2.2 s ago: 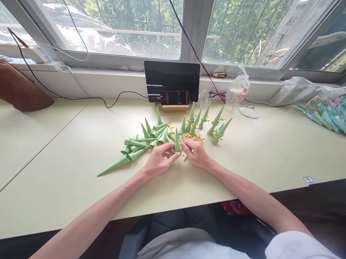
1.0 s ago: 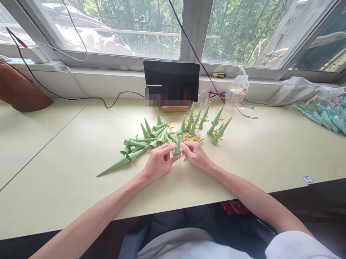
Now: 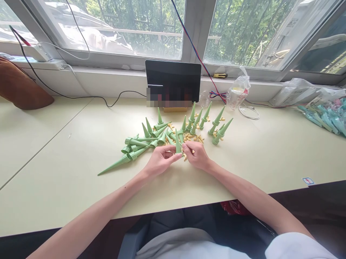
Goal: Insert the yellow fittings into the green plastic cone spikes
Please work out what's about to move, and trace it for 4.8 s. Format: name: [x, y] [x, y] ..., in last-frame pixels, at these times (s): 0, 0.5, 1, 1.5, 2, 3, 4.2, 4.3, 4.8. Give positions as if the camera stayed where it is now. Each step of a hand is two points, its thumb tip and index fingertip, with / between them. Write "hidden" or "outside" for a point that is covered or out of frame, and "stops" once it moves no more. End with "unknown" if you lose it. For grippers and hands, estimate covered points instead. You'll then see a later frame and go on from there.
left hand: [183, 155]/[180, 158] [181, 154]/[181, 150] [180, 154]/[178, 150] [181, 154]/[179, 150] [181, 155]/[178, 152] [182, 155]/[177, 153] [179, 155]/[180, 150] [180, 155]/[178, 151] [183, 155]/[175, 154]

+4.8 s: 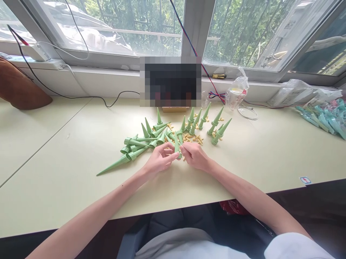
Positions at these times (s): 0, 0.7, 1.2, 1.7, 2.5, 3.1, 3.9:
left hand: [182, 155]/[174, 154] [178, 154]/[179, 150] [180, 155]/[176, 151] [181, 154]/[176, 153] [180, 155]/[174, 154] [181, 152]/[178, 150] [180, 156]/[181, 151]

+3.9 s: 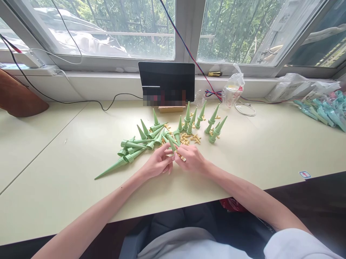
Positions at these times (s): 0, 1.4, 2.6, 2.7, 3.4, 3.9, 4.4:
green plastic cone spike: [172, 145] [172, 145] [155, 135] [155, 135] [152, 135] [157, 137] [160, 146]
left hand: [177, 156]/[178, 151] [178, 156]/[179, 149] [163, 139]/[162, 141] [163, 139]/[162, 141] [161, 138]/[160, 141] [163, 142]/[159, 138] [166, 150]/[166, 141]
right hand: [177, 153]/[182, 161] [177, 153]/[183, 160] [183, 141]/[185, 145] [183, 142]/[187, 147] [165, 166]/[159, 160] [169, 164]/[168, 167] [171, 161]/[172, 166]

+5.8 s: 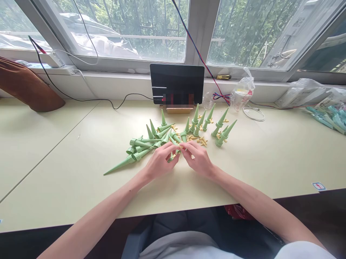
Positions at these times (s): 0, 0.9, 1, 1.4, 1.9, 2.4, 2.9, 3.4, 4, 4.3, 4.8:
left hand: [177, 155]/[181, 151] [177, 152]/[180, 153] [177, 151]/[180, 152] [177, 151]/[180, 152] [176, 150]/[180, 151] [176, 149]/[179, 150] [172, 145]/[175, 147] [173, 144]/[167, 151] [171, 146]/[173, 143] [173, 149]/[172, 150] [174, 151]/[173, 149]
right hand: [184, 150]/[178, 147] [183, 150]/[182, 150] [183, 149]/[182, 149] [184, 149]/[180, 149] [184, 149]/[181, 149] [184, 148]/[182, 149] [189, 141]/[188, 145] [187, 143]/[185, 143] stops

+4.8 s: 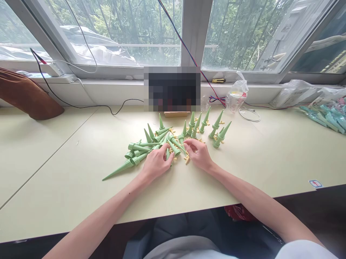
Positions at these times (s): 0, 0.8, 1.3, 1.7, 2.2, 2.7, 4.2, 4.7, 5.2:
green plastic cone spike: [168, 155] [168, 144] [168, 143] [168, 142] [169, 143] [170, 143] [171, 145] stops
left hand: [173, 154]/[171, 152] [171, 148]/[169, 141] [171, 146]/[168, 145] [171, 146]/[169, 144] [172, 147]/[169, 145] [174, 148]/[170, 145] [180, 153]/[181, 151] [180, 153]/[181, 151] [179, 153]/[179, 155]
right hand: [185, 145]/[183, 146] [184, 146]/[183, 146] [182, 150]/[181, 151] [181, 151]/[180, 151] [181, 151]/[180, 151] stops

